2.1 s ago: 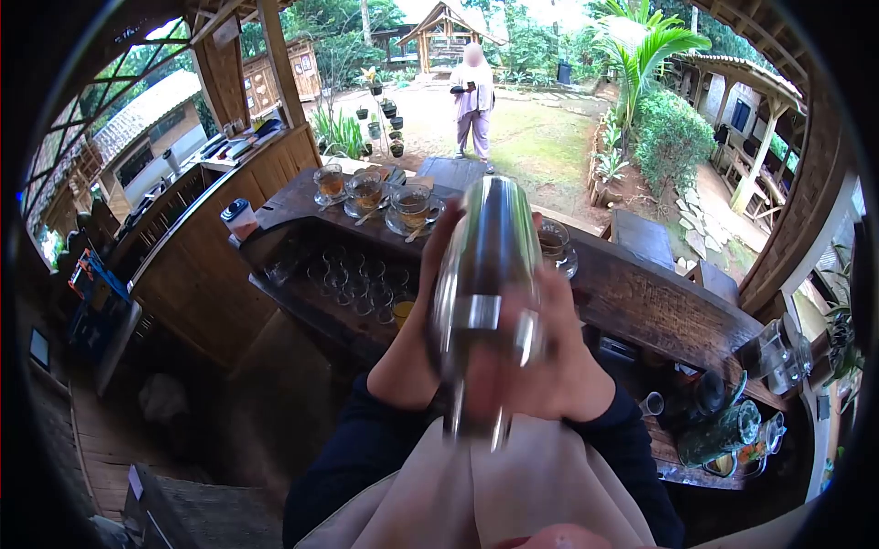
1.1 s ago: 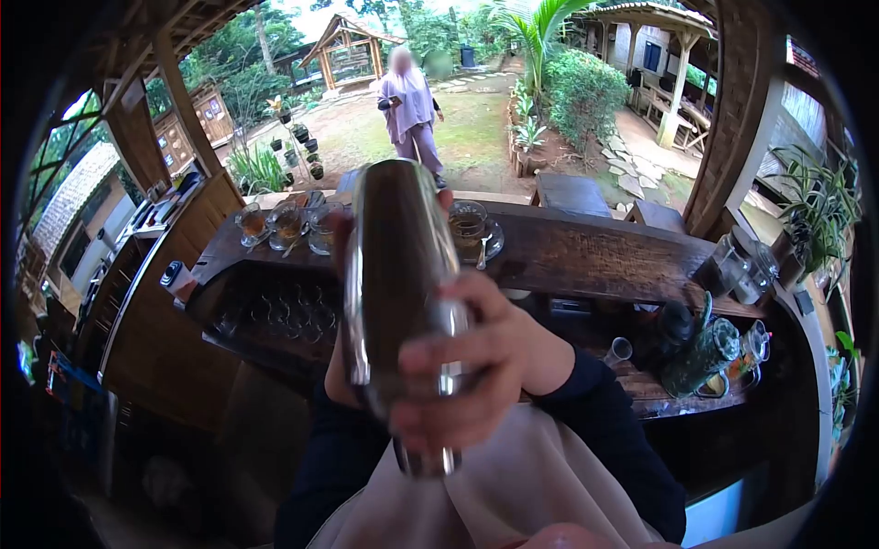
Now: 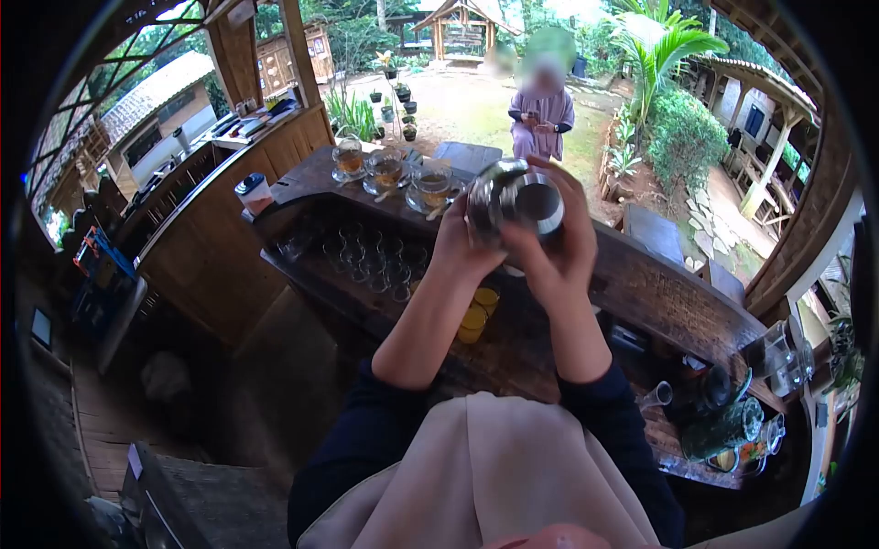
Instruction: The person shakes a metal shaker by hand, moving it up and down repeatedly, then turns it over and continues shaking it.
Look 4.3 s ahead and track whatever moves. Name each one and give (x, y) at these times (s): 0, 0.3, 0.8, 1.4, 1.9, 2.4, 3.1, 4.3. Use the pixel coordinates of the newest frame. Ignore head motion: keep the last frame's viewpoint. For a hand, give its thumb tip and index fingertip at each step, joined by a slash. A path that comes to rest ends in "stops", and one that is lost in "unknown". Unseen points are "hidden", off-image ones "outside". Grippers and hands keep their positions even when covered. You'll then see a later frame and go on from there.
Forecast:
stainless steel cocktail shaker: (512, 203) (500, 255) (504, 230) (522, 203) (521, 232) (517, 241) (510, 226) (549, 297)
left hand: (471, 182)/(500, 171) (447, 163)/(519, 170) (481, 175)/(520, 183) (485, 174)/(514, 173) (482, 177)/(526, 172) (485, 154)/(537, 164) (489, 164)/(530, 170) (499, 164)/(562, 163)
right hand: (503, 232)/(533, 172) (498, 299)/(513, 268) (493, 277)/(513, 223) (511, 229)/(537, 173) (509, 274)/(539, 213) (496, 314)/(502, 300) (499, 267)/(505, 227) (524, 323)/(559, 268)

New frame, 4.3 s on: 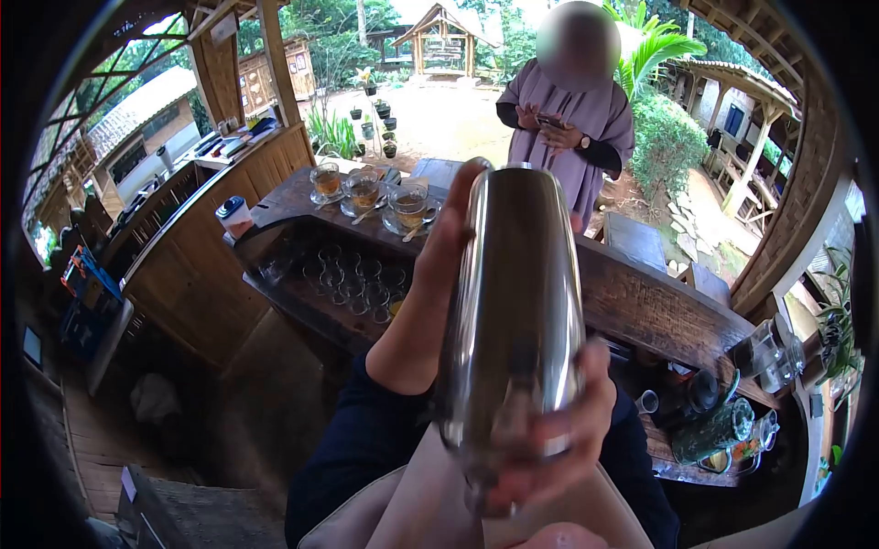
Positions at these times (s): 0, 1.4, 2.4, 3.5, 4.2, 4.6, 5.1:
stainless steel cocktail shaker: (512, 327) (706, 384) (778, 425) (822, 346) (799, 452) (800, 416) (791, 445)
left hand: (460, 194)/(524, 189) (692, 225)/(717, 208) (818, 270)/(842, 288) (824, 281)/(832, 302) unknown
right hand: (491, 350)/(519, 300) (665, 499)/(763, 452) (707, 461)/(705, 486) unknown

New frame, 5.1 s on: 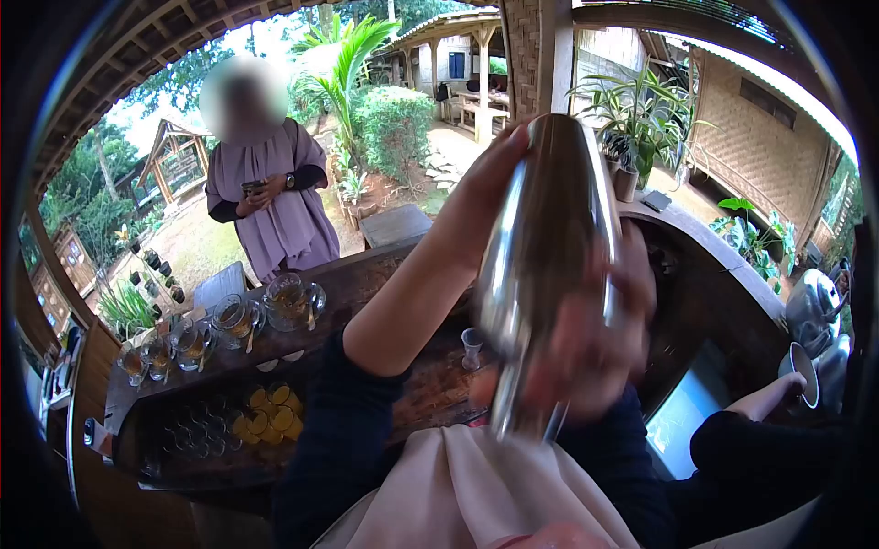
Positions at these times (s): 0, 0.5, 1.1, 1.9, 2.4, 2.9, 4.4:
stainless steel cocktail shaker: (549, 268) (566, 244) (548, 239) (299, 325) (149, 388) (137, 409) (152, 405)
left hand: (519, 140)/(554, 142) (529, 133)/(562, 125) (501, 140)/(535, 133) (302, 198)/(344, 189) (155, 277)/(167, 274) (113, 284)/(131, 268) (157, 302)/(174, 286)
right hand: (509, 357)/(557, 310) (526, 289)/(562, 263) (530, 263)/(551, 212) (256, 386)/(239, 408) (144, 426)/(122, 437) (130, 406)/(101, 379) (130, 455)/(116, 444)

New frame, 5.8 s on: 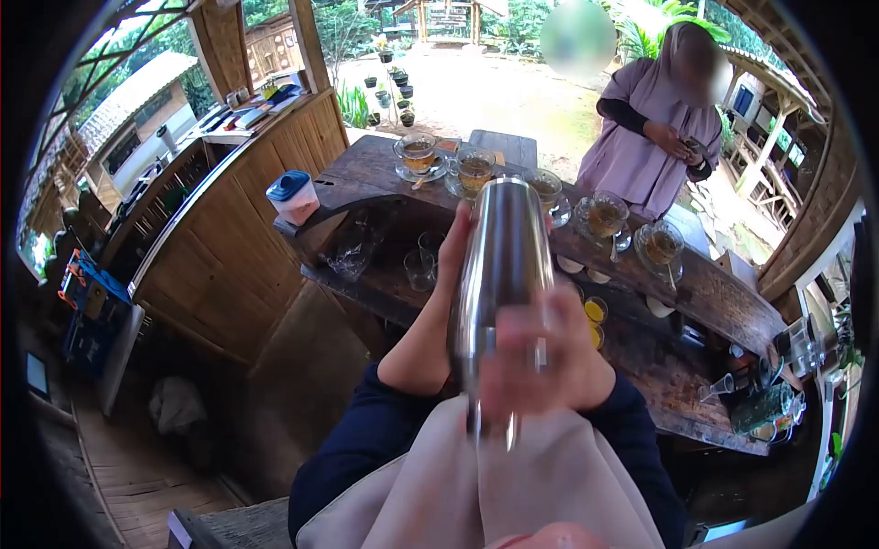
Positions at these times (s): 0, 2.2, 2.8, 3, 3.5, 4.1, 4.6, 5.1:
stainless steel cocktail shaker: (503, 299) (810, 425) hidden hidden (828, 402) (725, 375) (616, 298) (539, 284)
right hand: (487, 370)/(483, 378) (804, 405)/(832, 406) unknown

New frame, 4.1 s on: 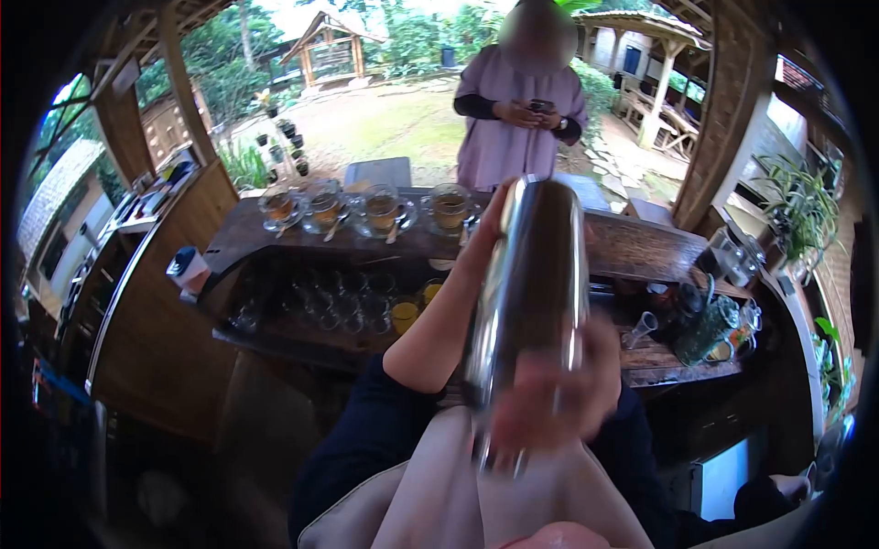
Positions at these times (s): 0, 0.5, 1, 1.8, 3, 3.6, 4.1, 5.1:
stainless steel cocktail shaker: (529, 313) (380, 276) (323, 285) (378, 351) (543, 260) (741, 243) (801, 287) (792, 359)
left hand: (474, 206)/(554, 191) (346, 215)/(404, 201) (300, 229)/(331, 224) (291, 281)/(348, 232) (506, 237)/(544, 227) (707, 185)/(731, 203) (801, 240)/(805, 249) (826, 254)/(838, 257)
right hand: (504, 357)/(523, 322) (358, 334)/(340, 290) (314, 324)/(298, 286) (403, 425)/(406, 444) (538, 311)/(550, 267) (734, 257)/(773, 233) (786, 302)/(828, 289) (788, 303)/(836, 304)

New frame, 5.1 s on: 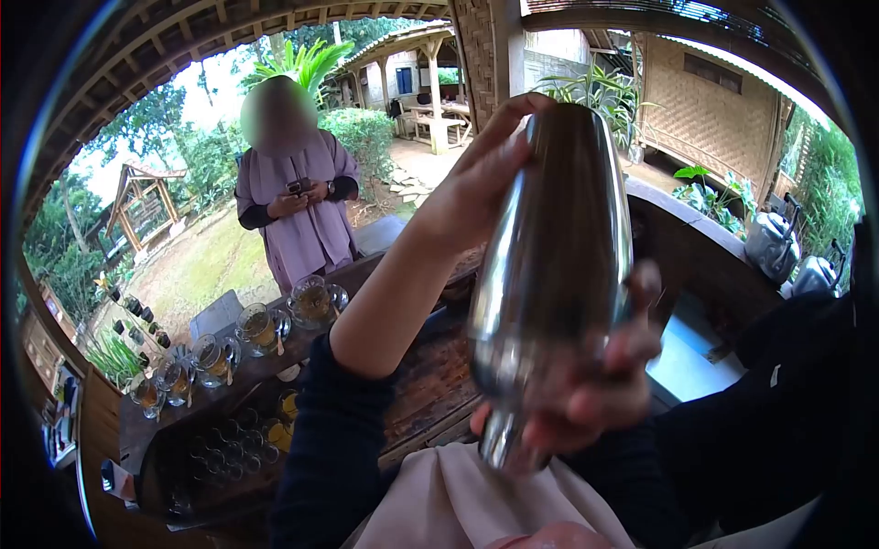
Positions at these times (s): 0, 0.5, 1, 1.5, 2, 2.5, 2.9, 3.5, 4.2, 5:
stainless steel cocktail shaker: (554, 274) (565, 263) (543, 258) (517, 275) (363, 355) (256, 386) (217, 444) (184, 428) (190, 475) (230, 374)
left hand: (516, 137)/(551, 121) (499, 125)/(550, 109) (502, 167)/(514, 122) (473, 175)/(489, 132) (320, 257)/(350, 229) (228, 332)/(266, 320) (178, 393)/(198, 366) (177, 409)/(186, 395) (155, 437)/(162, 406) (221, 364)/(226, 346)
right hand: (507, 226)/(568, 171) (478, 262)/(533, 225) (525, 271)/(533, 230) (490, 263)/(512, 226) (379, 435)/(369, 443) (243, 427)/(226, 425) (231, 489)/(215, 490) (192, 467)/(170, 454) (222, 525)/(211, 535) (223, 398)/(209, 361)

